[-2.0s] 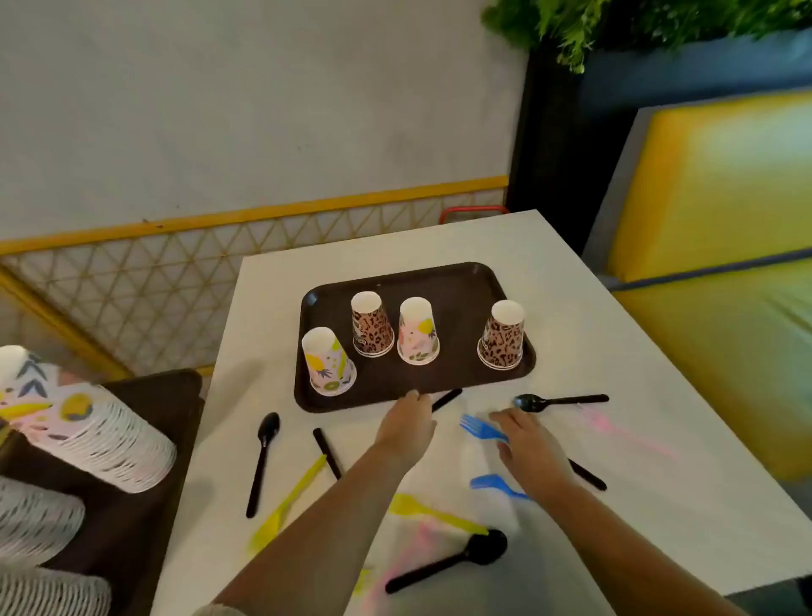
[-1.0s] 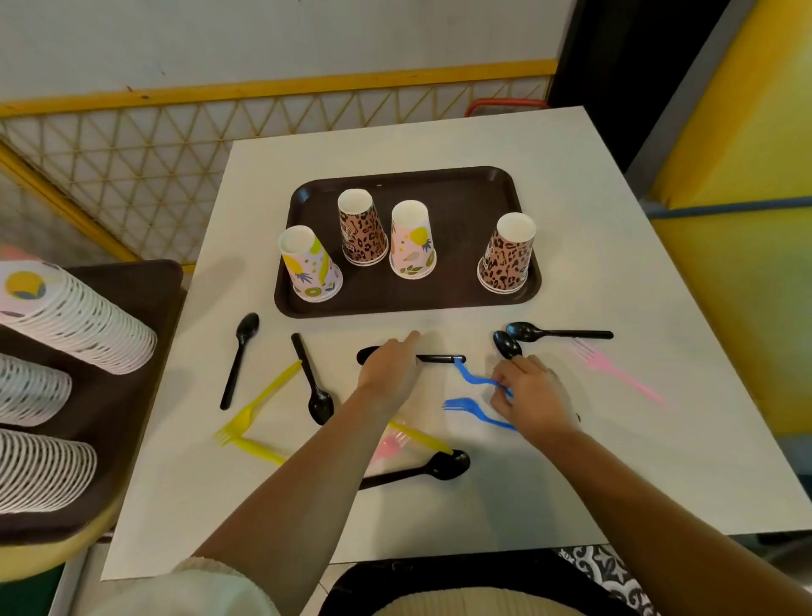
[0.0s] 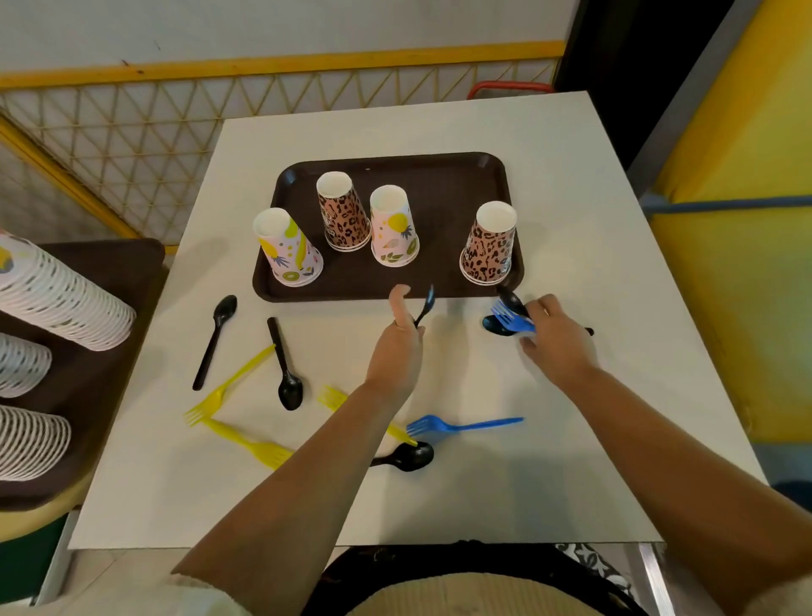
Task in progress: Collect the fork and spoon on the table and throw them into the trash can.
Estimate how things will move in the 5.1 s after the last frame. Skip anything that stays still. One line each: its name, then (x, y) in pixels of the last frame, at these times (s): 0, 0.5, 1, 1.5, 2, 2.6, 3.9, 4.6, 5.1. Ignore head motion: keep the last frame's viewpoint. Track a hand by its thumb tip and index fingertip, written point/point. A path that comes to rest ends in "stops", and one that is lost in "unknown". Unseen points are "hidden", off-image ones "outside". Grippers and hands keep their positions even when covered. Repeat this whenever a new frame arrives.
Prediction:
black plastic spoon: (420, 319) (468, 297) (543, 293) (577, 316) (452, 330) (266, 401) hidden hidden hidden
blue plastic fork: (520, 324) (518, 282) (540, 282) (560, 296) (450, 297) (366, 356) (326, 399) (366, 399) (221, 320)
black plastic spoon: (520, 310) (507, 251) (532, 290) (544, 294) (437, 300) (348, 344) hidden hidden hidden
black plastic spoon: (523, 329) (495, 271) (530, 272) (566, 278) (432, 291) hidden hidden hidden hidden
pink plastic fork: hidden hidden hidden hidden (566, 370) (454, 409) (395, 356) (460, 396) (306, 365)
blue plastic fork: (463, 427) (463, 427) (463, 427) (463, 427) (463, 427) (459, 416) (418, 322) (500, 353) (338, 329)
yellow plastic fork: (355, 409) (355, 409) (355, 409) (355, 409) (355, 409) (355, 409) (375, 365) (433, 401) (272, 374)
black plastic spoon: (393, 458) (393, 458) (393, 458) (393, 458) (393, 458) (393, 458) (393, 458) (422, 398) hidden
left hand: (418, 324)/(404, 287) (452, 306)/(462, 319) (517, 290)/(524, 302) (543, 309)/(557, 329) (443, 316)/(449, 325) (338, 357)/(338, 385) (349, 443)/(324, 437) (342, 434)/(340, 421) (224, 369)/(222, 362)
right hand: (525, 334)/(530, 310) (509, 288)/(512, 270) (521, 278)/(512, 286) (551, 281)/(530, 302) (577, 371)/(576, 365) (458, 435)/(466, 415) (399, 364)/(404, 361) (458, 407)/(456, 397) (324, 371)/(317, 354)

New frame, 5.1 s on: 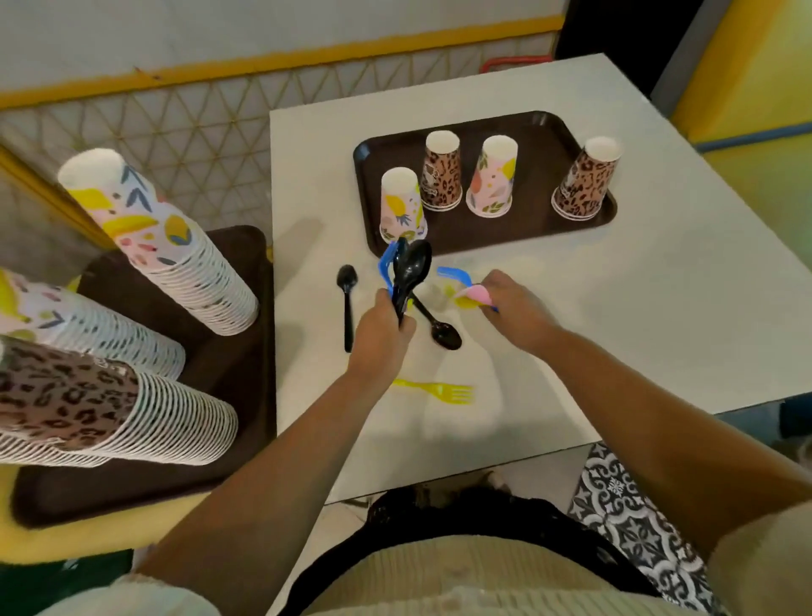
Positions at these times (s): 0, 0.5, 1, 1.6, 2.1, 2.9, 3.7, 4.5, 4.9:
blue plastic fork: (387, 269) (344, 282) (323, 303) (342, 322) (409, 342) (255, 319) (451, 289) outside outside
pink plastic fork: (480, 296) (444, 319) (431, 325) (414, 320) (419, 274) (345, 301) (530, 326) outside outside
blue plastic fork: (461, 278) (420, 322) (405, 307) (396, 307) (419, 251) (341, 279) (546, 334) outside outside
yellow plastic fork: (466, 302) (438, 333) hidden hidden (413, 263) hidden (546, 313) outside outside
black plastic spoon: (429, 318) (444, 322) (402, 305) (411, 280) (417, 259) hidden (530, 295) hidden hidden
yellow plastic fork: (410, 305) (410, 305) (410, 305) (395, 325) (400, 259) hidden hidden hidden hidden
yellow plastic fork: (431, 387) (431, 387) (431, 387) (431, 387) (434, 388) (280, 313) (480, 300) outside outside
black plastic spoon: (348, 306) (348, 306) (348, 306) (348, 306) (348, 306) (348, 310) (536, 314) hidden hidden
left hand: (402, 314)/(396, 309) (360, 305)/(349, 319) (347, 322)/(343, 342) (365, 342)/(354, 347) (419, 386)/(402, 361) (290, 333)/(296, 342) (480, 316)/(489, 330) outside outside
right hand: (483, 305)/(467, 294) (445, 324)/(440, 317) (424, 315)/(417, 303) (408, 322)/(403, 312) (428, 282)/(413, 274) (333, 324)/(358, 292) (528, 345)/(524, 342) outside outside

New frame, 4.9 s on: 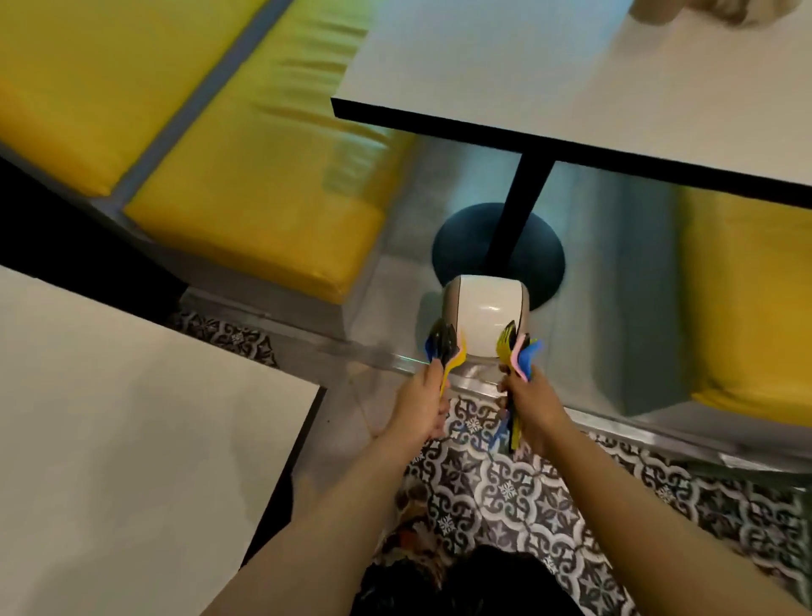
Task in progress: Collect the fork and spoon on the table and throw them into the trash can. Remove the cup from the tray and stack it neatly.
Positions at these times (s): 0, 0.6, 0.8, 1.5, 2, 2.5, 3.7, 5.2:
blue plastic fork: (431, 348) (462, 340) (460, 339) hidden hidden hidden hidden hidden
pink plastic fork: (516, 359) (493, 340) (490, 334) hidden hidden hidden hidden hidden
blue plastic fork: (525, 363) (501, 345) (496, 342) hidden hidden hidden hidden hidden
yellow plastic fork: (506, 348) (487, 342) hidden hidden hidden hidden hidden hidden
yellow plastic fork: (453, 361) (480, 345) (480, 345) hidden hidden hidden hidden hidden
white trash can swing lid: (488, 315) (490, 302) (491, 294) (494, 290) (494, 290) hidden hidden hidden
left hand: (436, 359)/(447, 387) (471, 350)/(473, 359) (472, 347)/(471, 357) (470, 332)/(467, 330) (310, 307)/(293, 287) outside unknown
right hand: (504, 380)/(496, 365) (490, 359)/(490, 356) (484, 356)/(483, 353) (483, 323)/(472, 319) (348, 305)/(329, 290) (15, 493)/outside unknown

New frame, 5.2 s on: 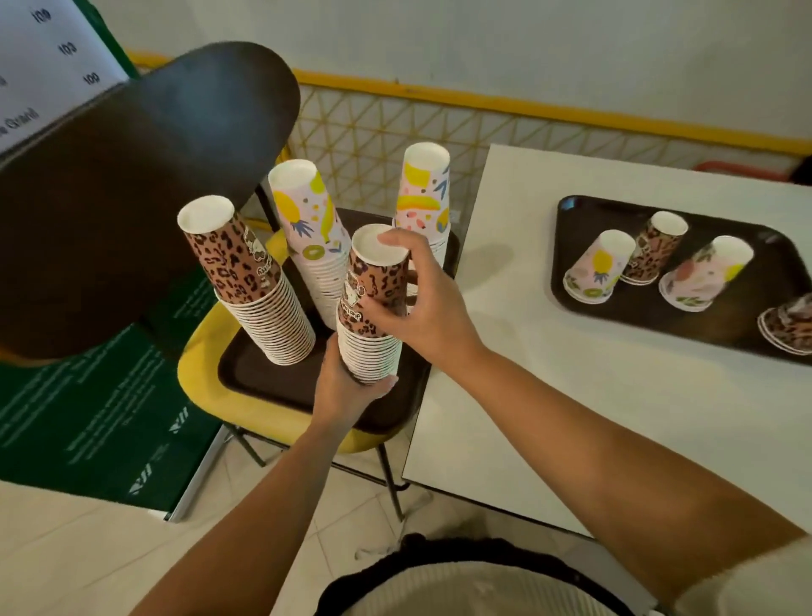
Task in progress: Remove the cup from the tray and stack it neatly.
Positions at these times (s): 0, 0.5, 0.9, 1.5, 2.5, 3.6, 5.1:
stack of leopard-print paper cups: (374, 305) (451, 270) (591, 282) (714, 306) (673, 321) (669, 364) (671, 359)
left hand: (397, 378)/(353, 322) (456, 367)/(423, 306) (681, 403)/(631, 319) outside/(767, 332) (771, 377)/(735, 308) (777, 383)/(752, 316) (768, 385)/(743, 325)
right hand: (361, 299)/(381, 237) (469, 253)/(531, 167) (743, 254)/(783, 178) outside outside outside outside

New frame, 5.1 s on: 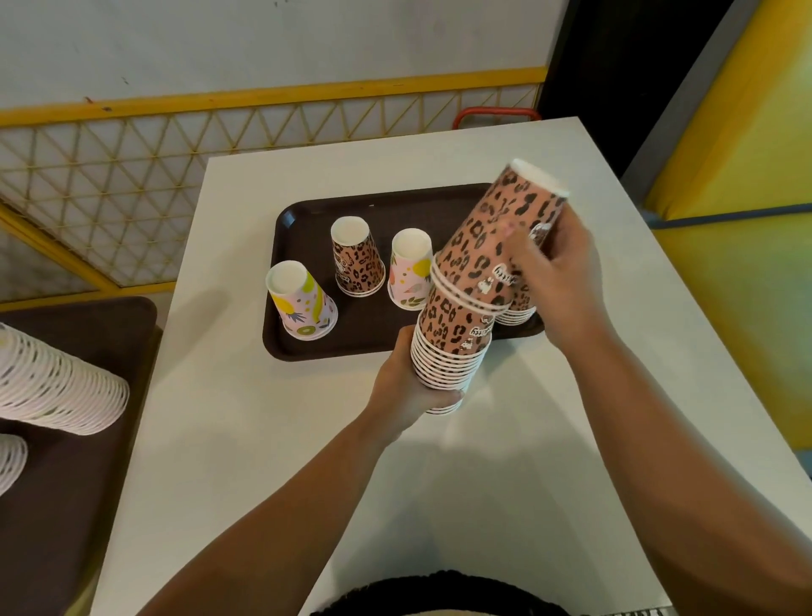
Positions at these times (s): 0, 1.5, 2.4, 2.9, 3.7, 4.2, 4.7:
stack of leopard-print paper cups: (452, 343) (456, 339) (465, 316) (462, 352) (464, 313) (458, 352) (462, 320)
leopard-print paper cups: hidden (513, 233) (541, 242) hidden hidden hidden hidden
leopard-print paper cups: hidden hidden hidden (499, 269) (537, 251) stops
leopard-print paper cups: hidden hidden hidden hidden hidden (482, 272) (586, 156)
left hand: (462, 396)/(435, 332) (467, 392)/(439, 324) (475, 387)/(442, 319) (478, 389)/(446, 323) (475, 380)/(440, 310) (487, 380)/(451, 305) (475, 382)/(440, 308)
right hand: (499, 222)/(510, 204) (516, 216)/(520, 205) (477, 266)/(512, 207) (477, 254)/(498, 229) (538, 199)/(594, 158) (465, 265)/(491, 227) (564, 149)/(631, 123)

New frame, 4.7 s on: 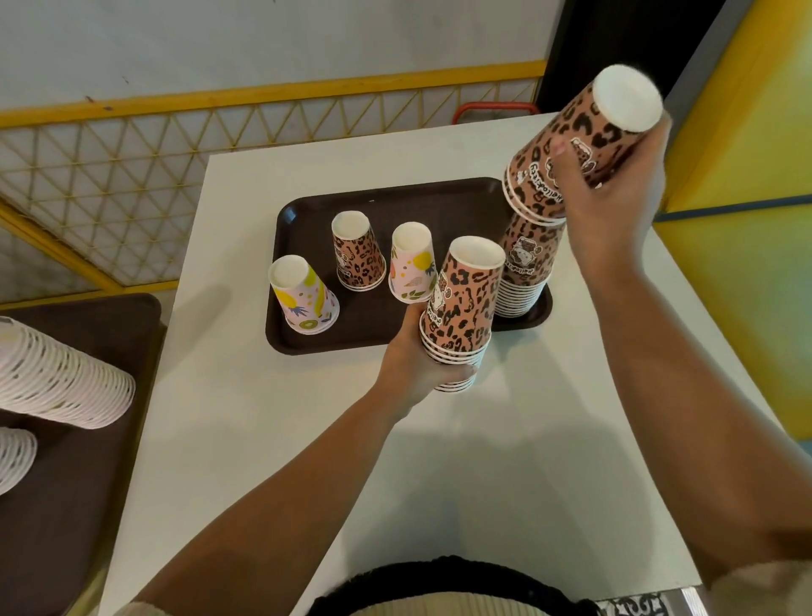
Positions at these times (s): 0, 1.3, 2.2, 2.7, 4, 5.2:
stack of leopard-print paper cups: (462, 311) (460, 328) (468, 305) (467, 339) (469, 295) (471, 293)
leopard-print paper cups: hidden (512, 222) (548, 210) (548, 210) hidden hidden
leopard-print paper cups: hidden hidden hidden (493, 269) (549, 222) (549, 222)
left hand: (476, 372)/(441, 300) (480, 368)/(445, 308) (487, 358)/(451, 298) (488, 366)/(451, 297) (486, 346)/(453, 289) (489, 356)/(451, 289)
right hand: (560, 139)/(627, 113) (511, 199)/(531, 182) (450, 288)/(482, 235) (476, 249)/(497, 219) (441, 299)/(480, 234) (537, 139)/(606, 84)

